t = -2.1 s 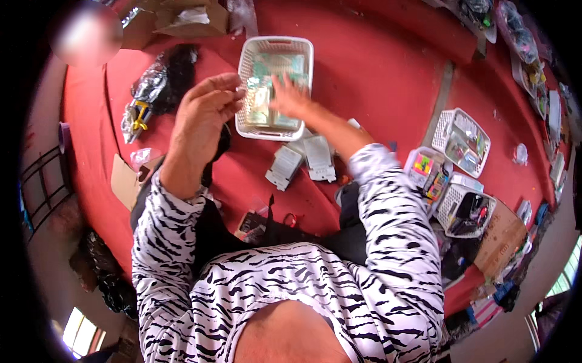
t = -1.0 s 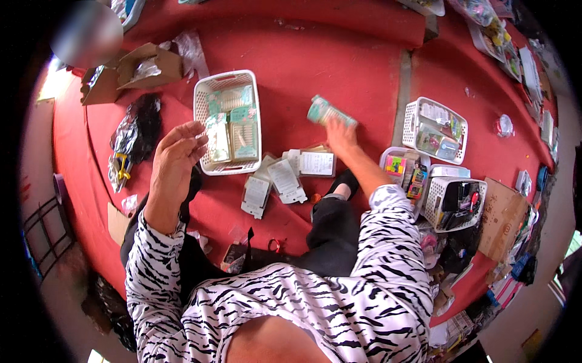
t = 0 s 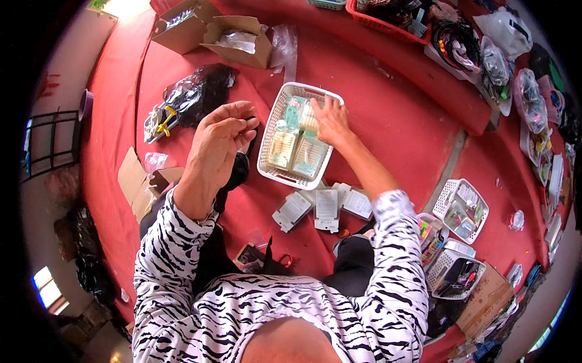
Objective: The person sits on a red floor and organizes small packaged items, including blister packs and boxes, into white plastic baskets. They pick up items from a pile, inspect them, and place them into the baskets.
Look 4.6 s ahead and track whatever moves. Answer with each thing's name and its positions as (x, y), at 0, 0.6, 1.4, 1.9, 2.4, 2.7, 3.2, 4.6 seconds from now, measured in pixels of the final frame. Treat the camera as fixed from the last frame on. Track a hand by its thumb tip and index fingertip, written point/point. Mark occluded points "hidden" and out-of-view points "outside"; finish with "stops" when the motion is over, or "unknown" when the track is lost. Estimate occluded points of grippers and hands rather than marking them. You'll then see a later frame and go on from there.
mint-green eyelid tape blister pack: hidden hidden hidden (348, 192) (395, 169) (390, 136) (352, 190) (346, 166)
mint-green eyelid tape blister pack: (357, 203) (357, 203) (357, 203) (353, 191) (399, 178) (387, 142) (352, 199) (459, 196)
left hand: (244, 120)/(250, 106) (229, 133)/(236, 120) (270, 141)/(281, 129) (297, 142)/(305, 134) (298, 146)/(310, 133) (309, 145)/(312, 129) (328, 209)/(358, 173) (328, 172)/(347, 164)
right hand: (324, 127)/(317, 102) (304, 127)/(305, 104) (351, 175)/(356, 169) (365, 206)/(361, 181) (398, 178)/(399, 172) (403, 159)/(396, 141) (370, 190)/(374, 164) (463, 191)/(466, 184)

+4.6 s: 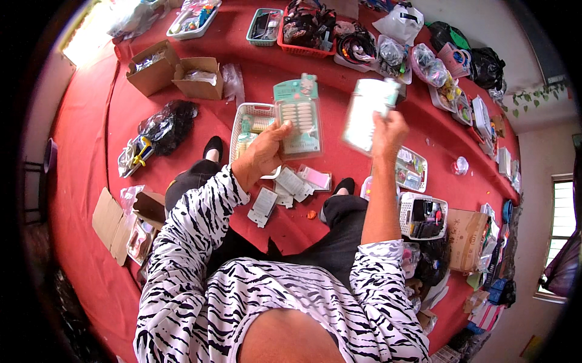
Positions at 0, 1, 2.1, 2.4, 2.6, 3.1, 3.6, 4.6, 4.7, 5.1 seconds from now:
mint-green eyelid tape blister pack: (298, 118) (303, 127) (306, 125) (309, 126) (314, 118) (312, 137) (318, 152) (278, 146) (271, 153) (268, 131)
mint-green eyelid tape blister pack: (369, 115) (305, 124) (302, 122) (304, 123) (309, 115) (313, 132) (319, 148) (274, 143) (267, 148) (265, 125)
left hand: (290, 121)/(299, 119) (287, 123)/(302, 126) (294, 122)/(308, 128) (300, 127)/(310, 128) (299, 126)/(307, 119) (303, 137)/(312, 136) (310, 146)/(319, 151) (200, 90)/(198, 82) (199, 94)/(197, 84) (206, 99)/(205, 89)
right hand: (369, 112)/(371, 109) (317, 120)/(325, 129) (323, 116)/(327, 117) (323, 119)/(328, 122) (324, 111)/(332, 114) (357, 104)/(336, 99) (327, 116)/(323, 102) (285, 153)/(290, 152) (278, 155)/(283, 152) (273, 121)/(268, 117)

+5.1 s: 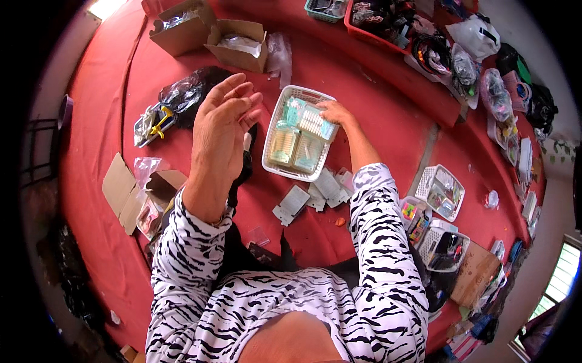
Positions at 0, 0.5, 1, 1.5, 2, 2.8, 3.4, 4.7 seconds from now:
mint-green eyelid tape blister pack: (313, 123) (306, 117) (302, 116) hidden hidden hidden hidden hidden
mint-green eyelid tape blister pack: (329, 186) (329, 186) (329, 186) (329, 186) (332, 189) (314, 186) (367, 165) (462, 140)
mint-green eyelid tape blister pack: hidden hidden hidden hidden (316, 179) (313, 179) (357, 162) (348, 123)
pink blister pack: (346, 179) (346, 179) (346, 179) (346, 179) (346, 179) (357, 188) (362, 196) (362, 196)
left hand: (245, 97)/(245, 77) (259, 108)/(256, 89) (259, 106)/(259, 89) (287, 107)/(290, 90) (317, 123)/(318, 106) (313, 122)/(320, 109) (310, 119)/(316, 108) (345, 125)/(356, 116)
right hand: (321, 113)/(315, 106) (303, 122)/(299, 110) (303, 122)/(303, 110) (354, 120)/(353, 123) (316, 186)/(328, 172) (318, 182)/(332, 177) (370, 161)/(371, 157) (427, 177)/(438, 166)

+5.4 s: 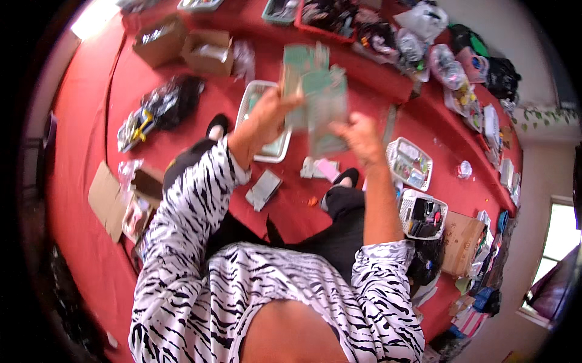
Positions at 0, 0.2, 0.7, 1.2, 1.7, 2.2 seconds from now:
mint-green eyelid tape blister pack: (326, 109) (363, 111) (258, 127) (254, 146) (254, 127) (254, 127)
mint-green eyelid tape blister pack: (303, 82) (251, 50) (229, 57) (246, 69) (279, 77) (287, 134)
left hand: (305, 93)/(307, 80) (252, 50)/(256, 43) (229, 56)/(235, 51) (240, 69)/(247, 66) (273, 89)/(276, 84) (247, 77)/(249, 69)
right hand: (339, 124)/(343, 121) (372, 117)/(370, 115) (272, 132)/(274, 134) (259, 138)/(262, 141) (296, 81)/(299, 76) (287, 136)/(288, 136)

